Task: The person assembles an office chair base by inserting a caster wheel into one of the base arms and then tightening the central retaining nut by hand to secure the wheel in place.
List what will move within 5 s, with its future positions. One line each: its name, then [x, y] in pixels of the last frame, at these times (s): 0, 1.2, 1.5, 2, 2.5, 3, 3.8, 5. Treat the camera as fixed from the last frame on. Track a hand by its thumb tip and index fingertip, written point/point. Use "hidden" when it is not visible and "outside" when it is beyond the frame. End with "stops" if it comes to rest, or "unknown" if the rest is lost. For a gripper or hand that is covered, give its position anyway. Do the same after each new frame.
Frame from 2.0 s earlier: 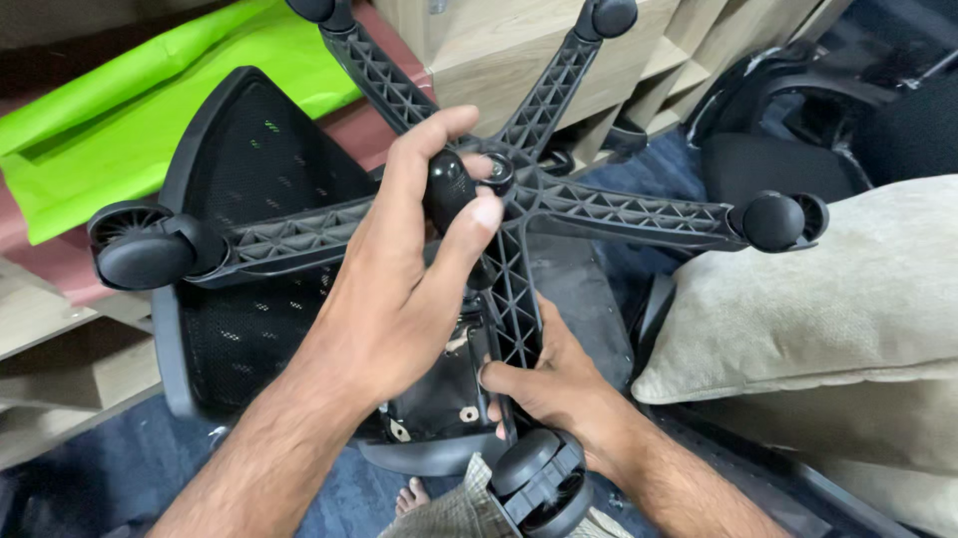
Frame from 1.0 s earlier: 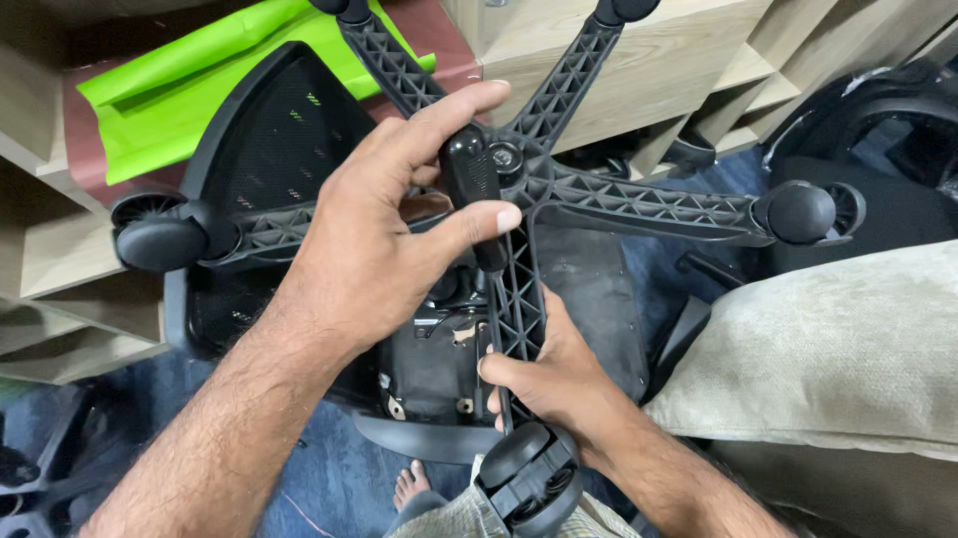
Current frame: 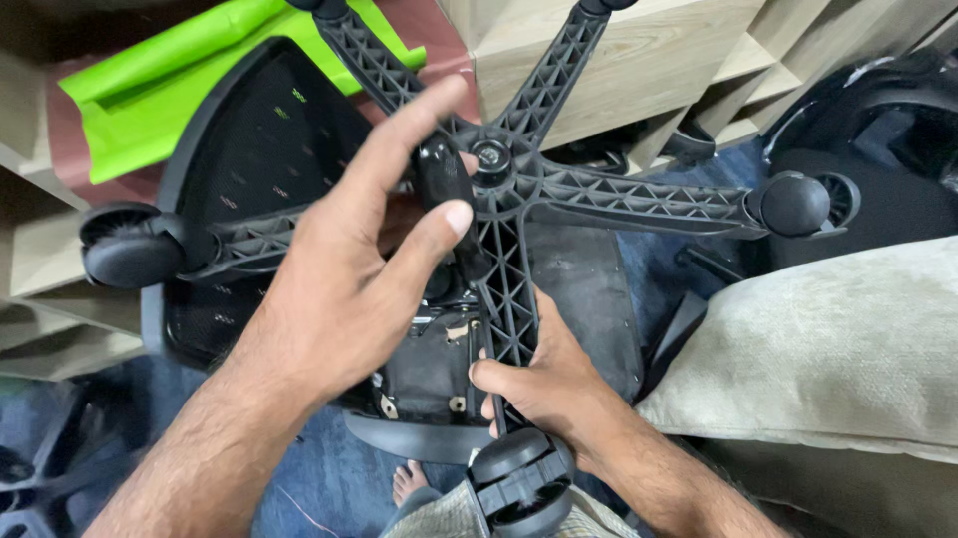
black-handled screwdriver: [454, 212] [483, 189] [464, 198] [429, 147] [432, 204] [446, 205] [563, 193] [572, 201]
black five-arm chair base with casters: [494, 176] [502, 179] [500, 178] [480, 184] [453, 184] [463, 186] [524, 185] [525, 179]
left hand: [459, 227]/[446, 97] [514, 221]/[488, 85] [503, 231]/[478, 83] [445, 179]/[415, 30] [457, 234]/[459, 97] [491, 234]/[457, 139] [599, 195]/[613, 105] [592, 185]/[624, 106]
right hand: [475, 371]/[498, 282] [476, 383]/[511, 285] [476, 386]/[509, 289] [464, 388]/[494, 298] [434, 385]/[482, 295] [436, 385]/[492, 274] [498, 376]/[535, 263] [508, 373]/[530, 261]

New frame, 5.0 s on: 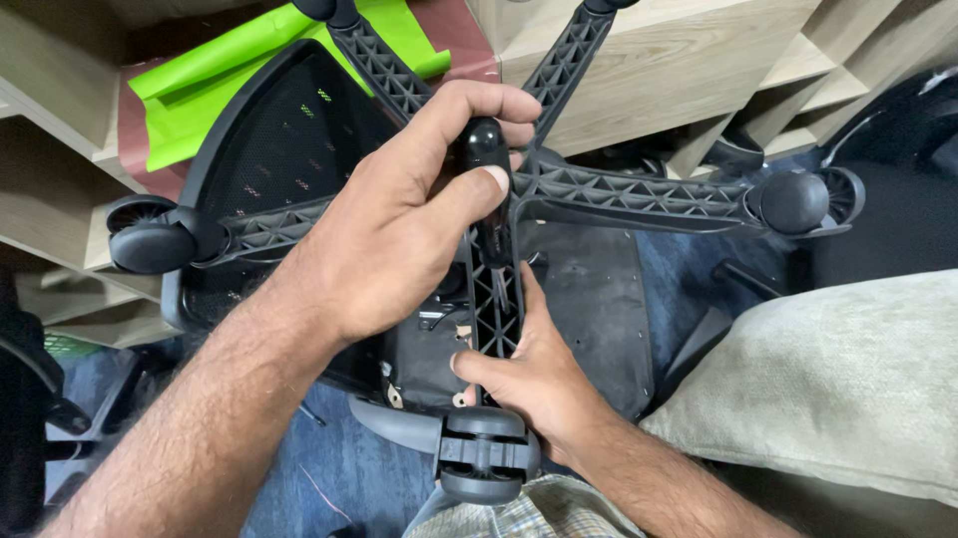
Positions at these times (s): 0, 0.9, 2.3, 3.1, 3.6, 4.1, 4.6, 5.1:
black-handled screwdriver: [491, 194] [466, 199] [478, 177] [493, 163] [481, 171] [462, 176] [457, 182] [467, 177]
left hand: [508, 179]/[543, 104] [515, 215]/[497, 103] [527, 195]/[491, 116] [533, 177]/[533, 66] [528, 173]/[514, 68] [522, 162]/[504, 88] [521, 172]/[498, 84] [513, 159]/[538, 58]

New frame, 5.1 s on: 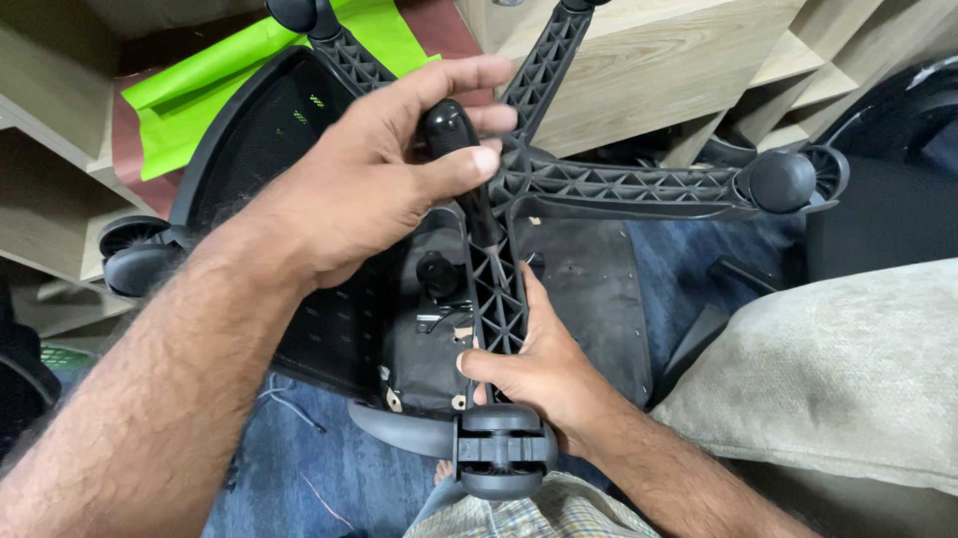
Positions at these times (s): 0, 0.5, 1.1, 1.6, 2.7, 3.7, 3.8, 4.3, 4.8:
black-handled screwdriver: [465, 176] [484, 168] [424, 139] [442, 174] [434, 183] [425, 177] [426, 169] [424, 155] [441, 171]
left hand: [511, 157]/[532, 59] [502, 186]/[527, 114] [461, 143]/[455, 33] [486, 186]/[485, 101] [471, 183]/[480, 92] [487, 172]/[443, 109] [474, 158]/[431, 135] [463, 130]/[453, 78] [485, 157]/[471, 100]

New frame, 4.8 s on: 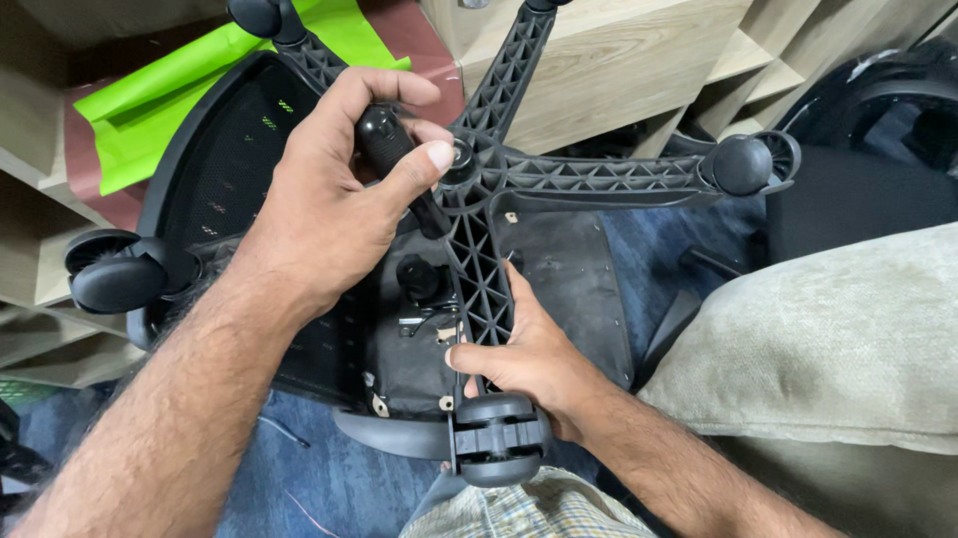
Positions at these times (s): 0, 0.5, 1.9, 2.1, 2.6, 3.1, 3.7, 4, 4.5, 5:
black-handled screwdriver: [406, 172] [393, 169] [401, 171] [393, 175] [436, 169] [408, 162] [401, 118] [419, 126] [423, 179] [451, 158]
left hand: [448, 157]/[431, 101] [410, 182]/[408, 99] [423, 181]/[416, 103] [426, 173]/[417, 97] [449, 160]/[467, 53] [447, 127]/[438, 88] [431, 103]/[391, 17] [447, 108]/[406, 17] [473, 133]/[441, 122] [480, 170]/[455, 68]

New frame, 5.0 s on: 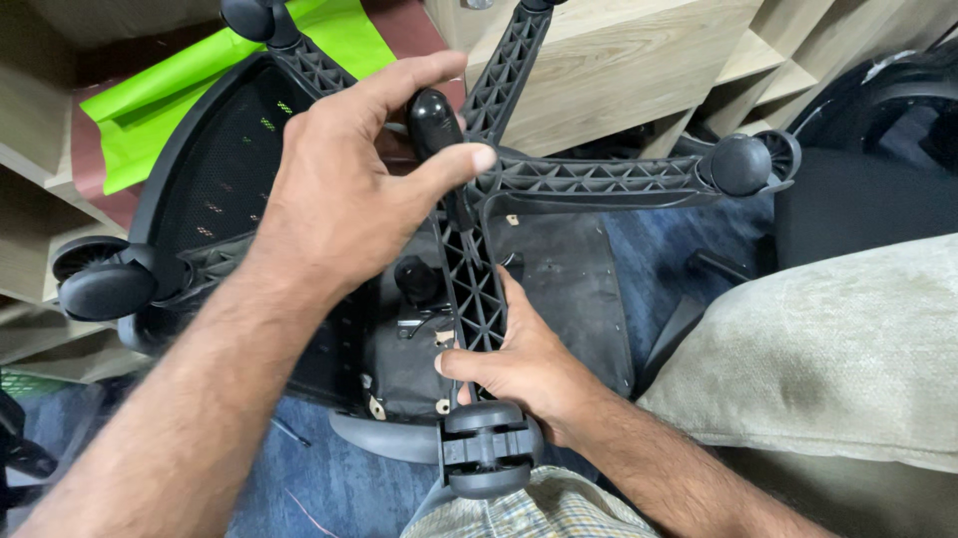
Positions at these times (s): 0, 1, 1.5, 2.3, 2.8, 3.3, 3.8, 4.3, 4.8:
black-handled screwdriver: [446, 160] [442, 160] [427, 162] [423, 130] [413, 152] [419, 132] [412, 92] [417, 123] [424, 135]
black five-arm chair base with casters: [455, 173] [453, 176] [439, 178] [415, 182] [401, 184] [415, 180] [426, 181] [417, 186] [415, 189]
left hand: [474, 172]/[449, 71] [473, 149]/[486, 71] [482, 138]/[446, 102] [461, 125]/[468, 52] [457, 165]/[448, 93] [433, 139]/[446, 60] [432, 89]/[435, 1] [470, 127]/[457, 59] [461, 146]/[438, 101]
right hand: [444, 366]/[476, 267] [446, 368]/[476, 267] [441, 371]/[473, 272] [424, 363]/[462, 265] [421, 371]/[467, 275] [423, 371]/[463, 275] stops

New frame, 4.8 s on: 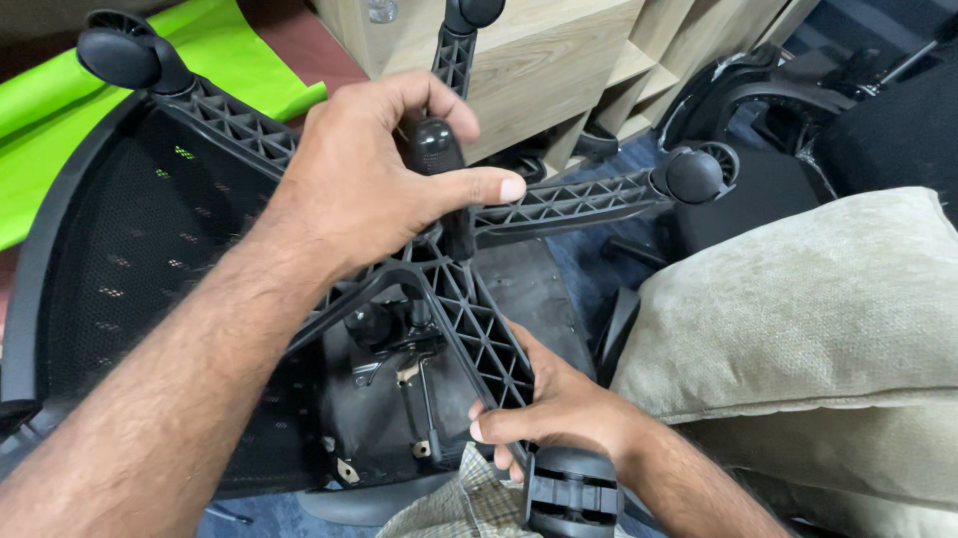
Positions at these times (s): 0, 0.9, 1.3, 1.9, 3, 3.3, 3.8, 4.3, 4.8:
black-handled screwdriver: [448, 188] [483, 172] [481, 169] [454, 166] [442, 170] [453, 175] [453, 166] [448, 169] [464, 161]
black five-arm chair base with casters: [416, 239] [434, 234] [429, 238] [398, 251] [401, 252] [402, 253] [403, 248] stops
left hand: [498, 198]/[454, 150] [521, 196]/[492, 117] [508, 185]/[514, 96] [502, 166]/[518, 106] [507, 160]/[507, 94] [462, 168]/[508, 70] [486, 146]/[480, 86] [500, 170]/[476, 83] [474, 159]/[498, 58]
right hand: [484, 436]/[480, 321] [534, 415]/[492, 303] [529, 415]/[498, 310] [502, 421]/[475, 324] [496, 424]/[475, 326] [489, 424]/[482, 321] [493, 414]/[483, 327] stops

